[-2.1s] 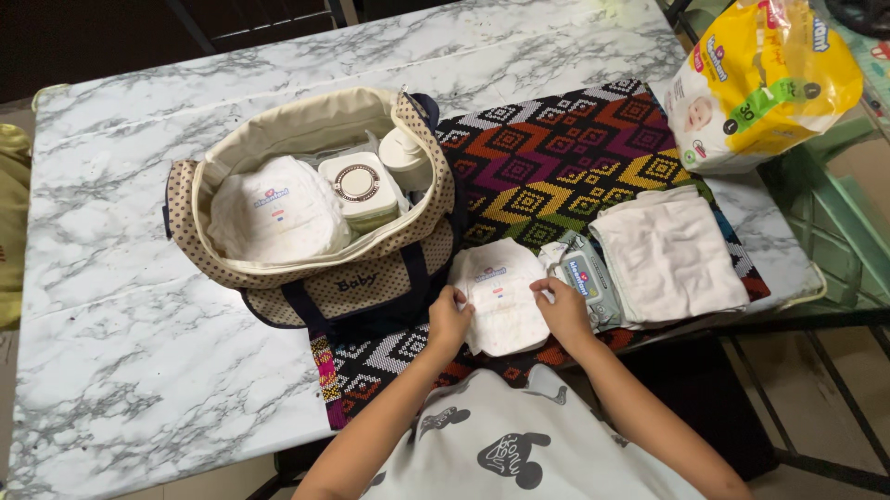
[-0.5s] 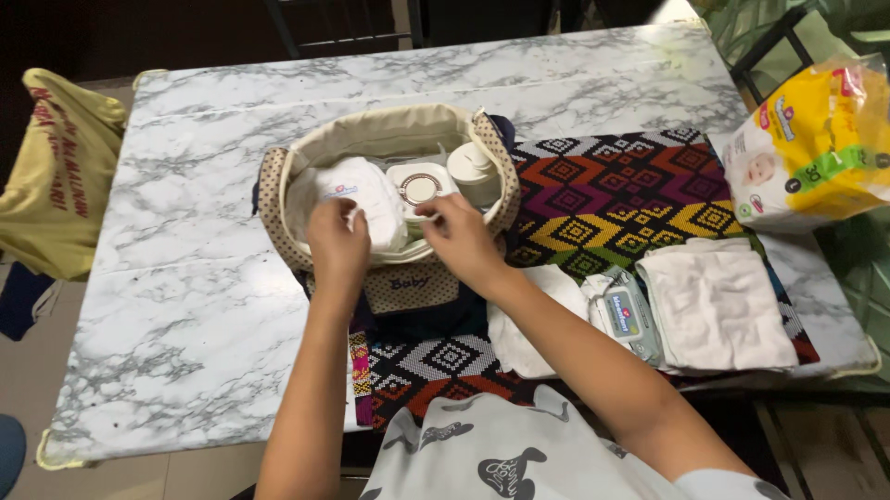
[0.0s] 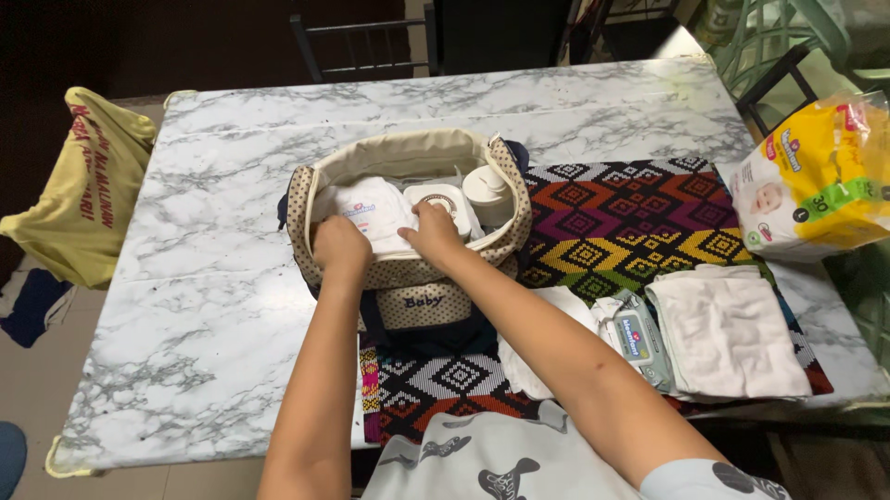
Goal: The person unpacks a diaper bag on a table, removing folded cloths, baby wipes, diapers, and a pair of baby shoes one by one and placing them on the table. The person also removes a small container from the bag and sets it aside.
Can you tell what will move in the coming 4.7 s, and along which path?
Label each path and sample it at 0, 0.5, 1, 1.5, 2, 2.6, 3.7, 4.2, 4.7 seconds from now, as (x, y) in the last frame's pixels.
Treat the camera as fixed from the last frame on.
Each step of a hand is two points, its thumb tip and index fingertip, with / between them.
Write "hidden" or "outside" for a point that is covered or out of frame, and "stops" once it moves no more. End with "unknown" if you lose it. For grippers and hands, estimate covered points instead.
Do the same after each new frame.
white folded diaper: (366, 222) (365, 221) (371, 214) (379, 217) (375, 208) (382, 199) (507, 215) (557, 257) (565, 332)
left hand: (351, 236)/(343, 231) (345, 230)/(344, 229) (333, 221)/(333, 222) (351, 212)/(329, 212) (343, 211)/(330, 212) (355, 204)/(345, 199) (475, 215)/(471, 211) (528, 256)/(522, 256) (544, 328)/(535, 325)
right hand: (402, 233)/(417, 212) (404, 233)/(412, 226) (415, 218)/(420, 217) (410, 225)/(433, 207) (415, 224)/(421, 223) (411, 221)/(425, 212) (554, 231)/(553, 220) (603, 271)/(599, 257) (599, 345)/(603, 339)

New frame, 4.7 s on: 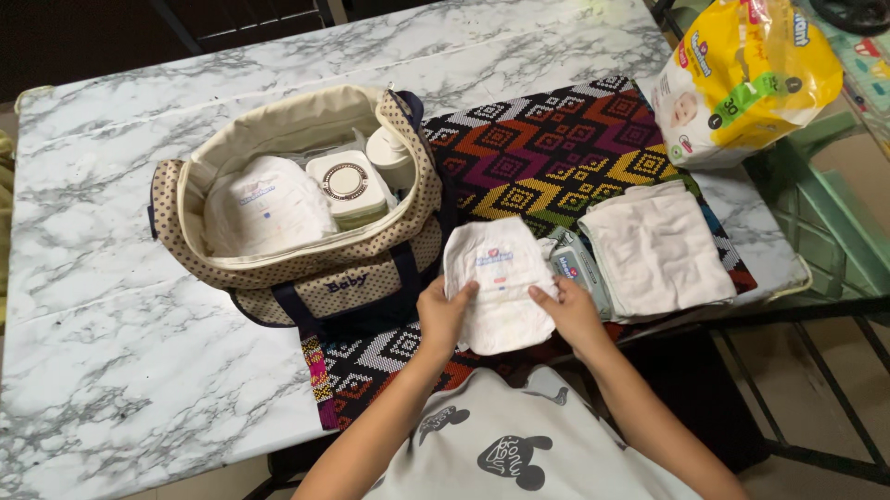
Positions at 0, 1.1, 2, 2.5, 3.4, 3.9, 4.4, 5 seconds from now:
white folded diaper: (498, 283) (489, 294) (483, 298) stops
white folded diaper: (266, 207) (266, 207) (266, 207) (266, 207) (264, 205) (266, 197) (275, 170) (350, 168)
left hand: (475, 283)/(468, 282) (469, 296)/(454, 298) (386, 268)/(382, 262) (244, 219)/(235, 210) (251, 234)/(249, 231) (251, 233)/(250, 233) (237, 184)/(246, 187) (305, 190)/(281, 171)
right hand: (532, 290)/(537, 283) (513, 299)/(532, 291) (434, 259)/(436, 240) (312, 219)/(313, 201) (308, 216)/(317, 213) (296, 214)/(286, 170) (319, 184)/(296, 159) (406, 204)/(402, 163)

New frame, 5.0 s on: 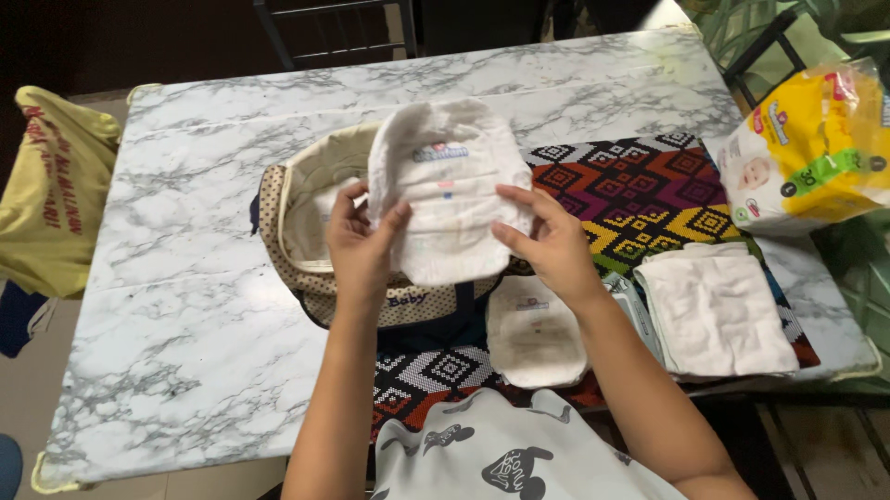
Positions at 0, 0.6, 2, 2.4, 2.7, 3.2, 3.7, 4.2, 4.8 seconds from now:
white folded diaper: (448, 192) (521, 230) (536, 328) (536, 329) (540, 330) (529, 329) stops
left hand: (402, 207)/(380, 187) (478, 239)/(457, 217) (504, 325)/(485, 323) (507, 329)/(489, 327) (491, 336)/(471, 322) (346, 229)/(338, 228) (324, 229)/(321, 228) (325, 224)/(321, 232) (323, 204)/(311, 221)
right hand: (496, 232)/(497, 193) (565, 269)/(568, 232) (570, 340)/(570, 328) (571, 341)/(572, 331) (562, 316)/(564, 297) (431, 236)/(424, 222) (373, 238)/(378, 221) (371, 249)/(386, 242) (375, 237)/(382, 229)

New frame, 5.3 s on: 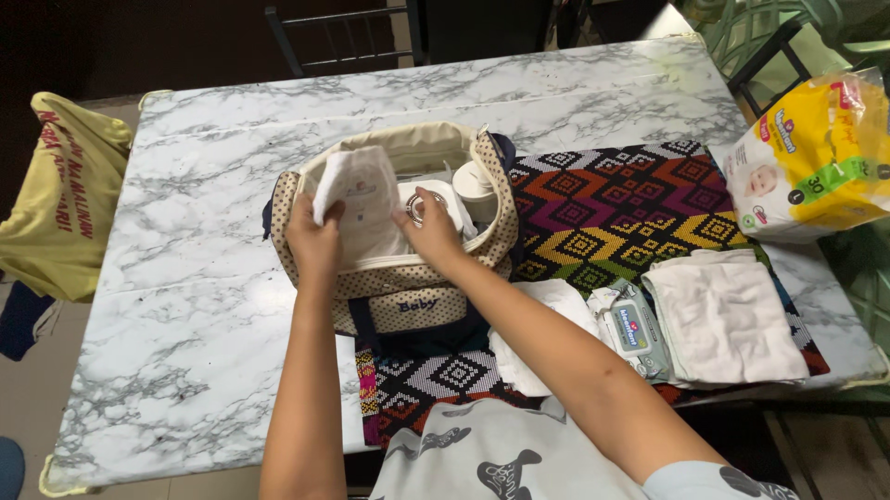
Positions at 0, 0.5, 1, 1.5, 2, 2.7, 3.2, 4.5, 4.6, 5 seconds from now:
white folded diaper: (359, 206) (395, 190) (492, 220) (564, 276) (559, 340) (550, 337) (550, 338) (537, 339) stops
left hand: (339, 203)/(330, 198) (361, 175)/(346, 172) (460, 205)/(443, 194) (537, 259)/(515, 247) (539, 322)/(517, 315) (533, 328)/(507, 318) (535, 332)/(506, 316) (341, 236)/(336, 233) stops
right hand: (394, 212)/(420, 187) (445, 187)/(445, 200) (550, 220)/(538, 224) (615, 278)/(602, 278) (598, 341)/(593, 346) (584, 344)/(598, 346) (583, 345)/(598, 356) (384, 248)/(394, 231) stops

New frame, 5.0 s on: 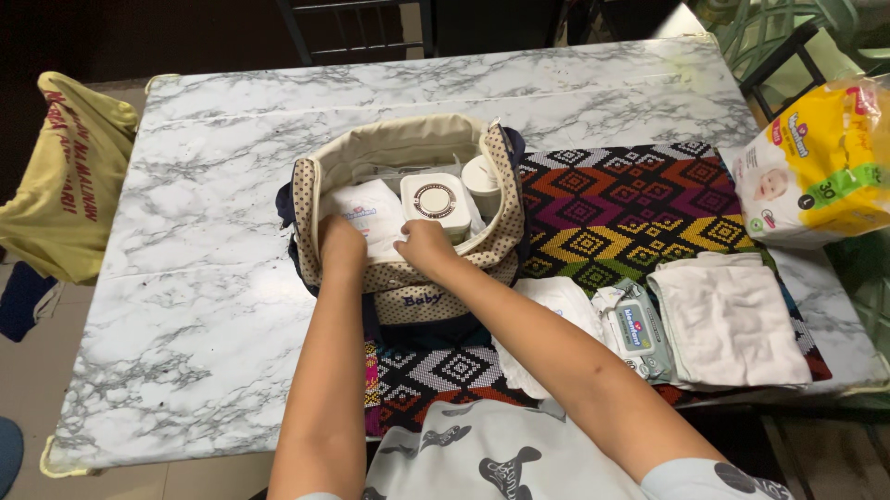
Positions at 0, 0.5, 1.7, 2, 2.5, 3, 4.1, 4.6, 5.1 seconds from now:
white folded diaper: (363, 221) (366, 222) (447, 186) (525, 217) (576, 251) (566, 332) (551, 339) (557, 342) (551, 350)
left hand: (352, 231)/(345, 232) (348, 225)/(340, 230) (396, 178)/(393, 169) (466, 205)/(469, 195) (517, 237)/(519, 224) (526, 314)/(521, 307) (513, 330)/(500, 319) (494, 303)/(483, 308) (348, 226)/(336, 226)
right hand: (396, 245)/(406, 231) (406, 245)/(407, 238) (487, 187)/(483, 183) (580, 207)/(561, 202) (630, 250)/(610, 243) (601, 326)/(596, 327) (578, 337)/(599, 326) (575, 308)/(589, 287) (420, 245)/(417, 232)

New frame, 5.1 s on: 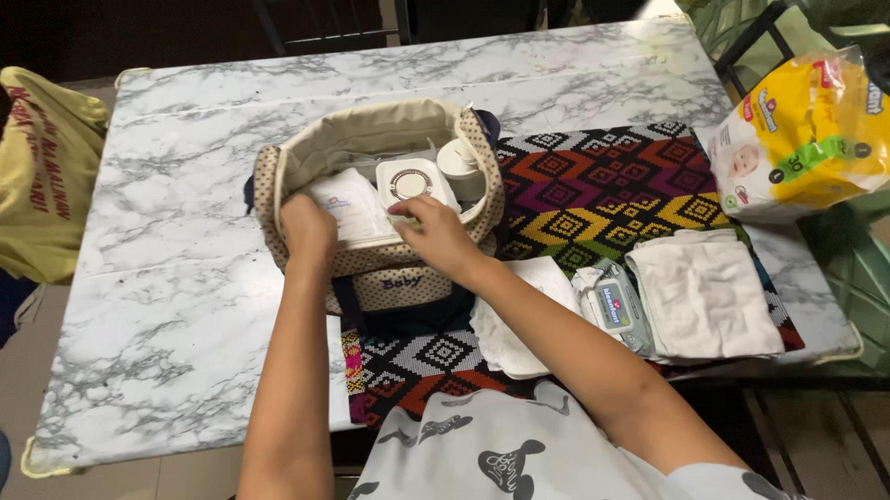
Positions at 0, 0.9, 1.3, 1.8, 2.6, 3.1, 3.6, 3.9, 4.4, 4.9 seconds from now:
white folded diaper: (342, 210) (342, 209) (347, 164) (423, 178) (530, 236) (538, 259) (534, 312) (531, 314) stops
left hand: (328, 210)/(316, 210) (328, 208)/(320, 206) (314, 176)/(310, 174) (368, 182)/(363, 172) (476, 237)/(471, 231) (485, 259)/(480, 255) (496, 313)/(482, 313) (494, 312)/(478, 315) (492, 320)/(478, 318) (480, 309)/(459, 308)
right hand: (398, 224)/(394, 211) (399, 237)/(397, 229) (398, 202)/(409, 181) (463, 177)/(460, 167) (567, 238)/(562, 225) (574, 260)/(570, 248) (560, 308)/(562, 300) (555, 311)/(573, 299) (553, 316)/(563, 284) (543, 293)/(552, 272)

